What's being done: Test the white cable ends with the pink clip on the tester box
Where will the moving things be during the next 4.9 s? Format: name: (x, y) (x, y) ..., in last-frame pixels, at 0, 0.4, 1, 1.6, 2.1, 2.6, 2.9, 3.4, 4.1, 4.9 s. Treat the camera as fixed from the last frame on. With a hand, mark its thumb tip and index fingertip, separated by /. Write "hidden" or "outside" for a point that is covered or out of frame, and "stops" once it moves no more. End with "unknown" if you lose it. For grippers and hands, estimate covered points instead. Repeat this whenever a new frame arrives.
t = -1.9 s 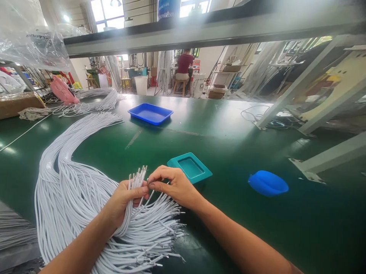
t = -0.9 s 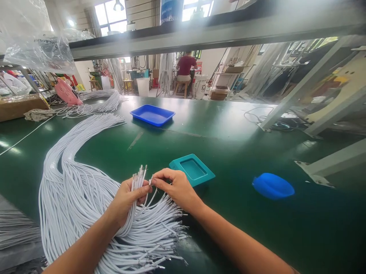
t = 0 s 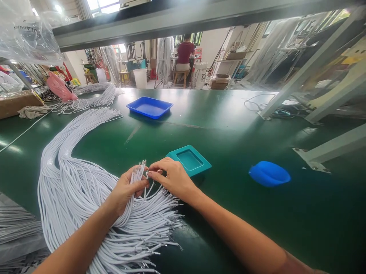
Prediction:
left hand: (150, 181)/(147, 171) (148, 180)/(147, 170) (147, 179)/(146, 172) (149, 182)/(147, 181) (148, 183)/(145, 177) (146, 177)/(149, 177) (145, 177)/(149, 177) (148, 181)/(147, 178) (147, 184)/(147, 183) (144, 179)/(146, 182)
right hand: (150, 172)/(150, 175) (152, 173)/(150, 178) (159, 174)/(155, 170) (158, 174)/(159, 177) (166, 160)/(163, 150) (162, 159)/(158, 159) (152, 169)/(151, 171) (150, 174)/(151, 174) (146, 179)/(149, 177) (150, 172)/(147, 174)

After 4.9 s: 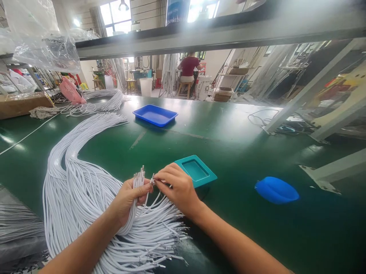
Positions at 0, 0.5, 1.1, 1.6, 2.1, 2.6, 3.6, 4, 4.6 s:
left hand: (151, 185)/(152, 188) (154, 185)/(153, 188) (153, 188)/(153, 179) (153, 190)/(153, 193) (153, 190)/(152, 189) (155, 192)/(152, 195) (149, 187)/(153, 187) (147, 185)/(149, 189) (149, 189)/(150, 191)
right hand: (157, 179)/(154, 181) (157, 179)/(156, 184) (169, 180)/(165, 184) (166, 182)/(168, 187) (164, 180)/(163, 181) (165, 181)/(162, 184) (164, 172)/(161, 174) (153, 184)/(155, 186) (154, 186)/(150, 178)

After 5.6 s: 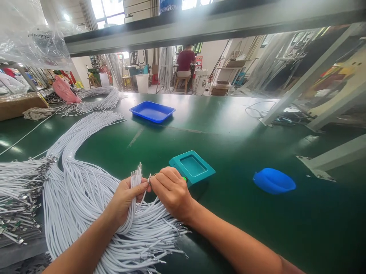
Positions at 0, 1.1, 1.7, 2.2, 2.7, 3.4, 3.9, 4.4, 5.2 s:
left hand: (149, 183)/(150, 190) (154, 186)/(151, 188) (152, 187)/(150, 185) (151, 184)/(155, 188) (152, 185)/(150, 182) (151, 186)/(150, 191) (149, 183)/(151, 188) (148, 183)/(146, 184) (149, 182)/(149, 174)
right hand: (153, 181)/(152, 190) (164, 178)/(165, 183) (169, 167)/(167, 155) (157, 174)/(155, 174) (152, 179)/(154, 180) (152, 190)/(152, 176) (150, 178)/(150, 180) (151, 177)/(151, 183) (155, 176)/(153, 182)

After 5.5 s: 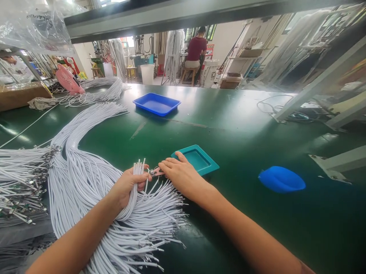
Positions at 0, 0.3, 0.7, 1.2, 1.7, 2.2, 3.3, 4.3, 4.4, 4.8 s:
left hand: (150, 174)/(149, 168) (152, 178)/(150, 172) (154, 179)/(151, 175) (153, 180)/(150, 175) (148, 182)/(152, 182) (143, 175)/(144, 174) (150, 182)/(149, 183) (150, 175)/(151, 168) (150, 175)/(151, 167) (153, 180)/(150, 173)
right hand: (166, 170)/(161, 169) (164, 172)/(164, 174) (165, 171)/(165, 176) (169, 160)/(168, 146) (163, 164)/(158, 163) (152, 172)/(153, 174) (150, 174)/(152, 175) (155, 171)/(154, 172) (160, 172)/(158, 167) (161, 170)/(165, 176)

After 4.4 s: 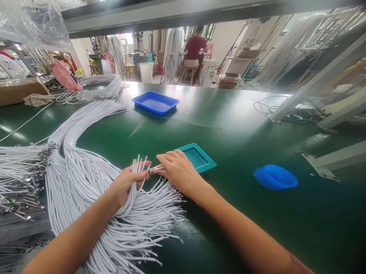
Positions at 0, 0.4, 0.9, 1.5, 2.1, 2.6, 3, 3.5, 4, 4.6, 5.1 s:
bundle of white cables: (93, 180) (95, 178) (95, 177) (92, 181) (123, 171) (123, 169) (96, 172) (88, 178) (91, 181) (93, 182) (96, 181)
left hand: (149, 173)/(150, 165) (152, 177)/(149, 170) (152, 178)/(149, 171) (150, 177)/(152, 175) (152, 176)/(147, 169) (152, 175)/(147, 172) (152, 174)/(149, 176) (148, 173)/(148, 177) (149, 173)/(149, 175) (151, 175)/(148, 167) (152, 177)/(149, 172)
right hand: (158, 170)/(157, 165) (160, 168)/(163, 173) (166, 159)/(164, 146) (166, 156)/(161, 156) (152, 169)/(153, 166) (158, 169)/(154, 167) (152, 174)/(151, 172) (150, 166)/(147, 170) (152, 169)/(151, 174) (161, 170)/(162, 173) (161, 170)/(163, 173)

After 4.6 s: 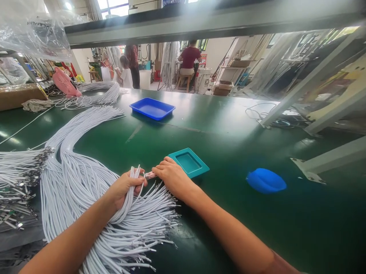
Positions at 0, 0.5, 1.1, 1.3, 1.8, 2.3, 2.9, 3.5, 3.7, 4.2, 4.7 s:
left hand: (146, 179)/(144, 172) (147, 182)/(145, 177) (143, 178)/(143, 174) (145, 181)/(149, 181) (144, 196)/(145, 199) (142, 182)/(143, 182) (143, 181)/(142, 183) (143, 180)/(142, 183) (144, 179)/(143, 182) (144, 178)/(142, 181) (146, 179)/(144, 171)
right hand: (156, 174)/(157, 178) (156, 175)/(158, 177) (166, 157)/(163, 149) (158, 162)/(155, 163) (142, 189)/(144, 191) (146, 175)/(149, 176) (146, 182)/(143, 165) (144, 172)/(142, 174) (147, 172)/(146, 177) (148, 173)/(146, 176) (155, 176)/(156, 177)

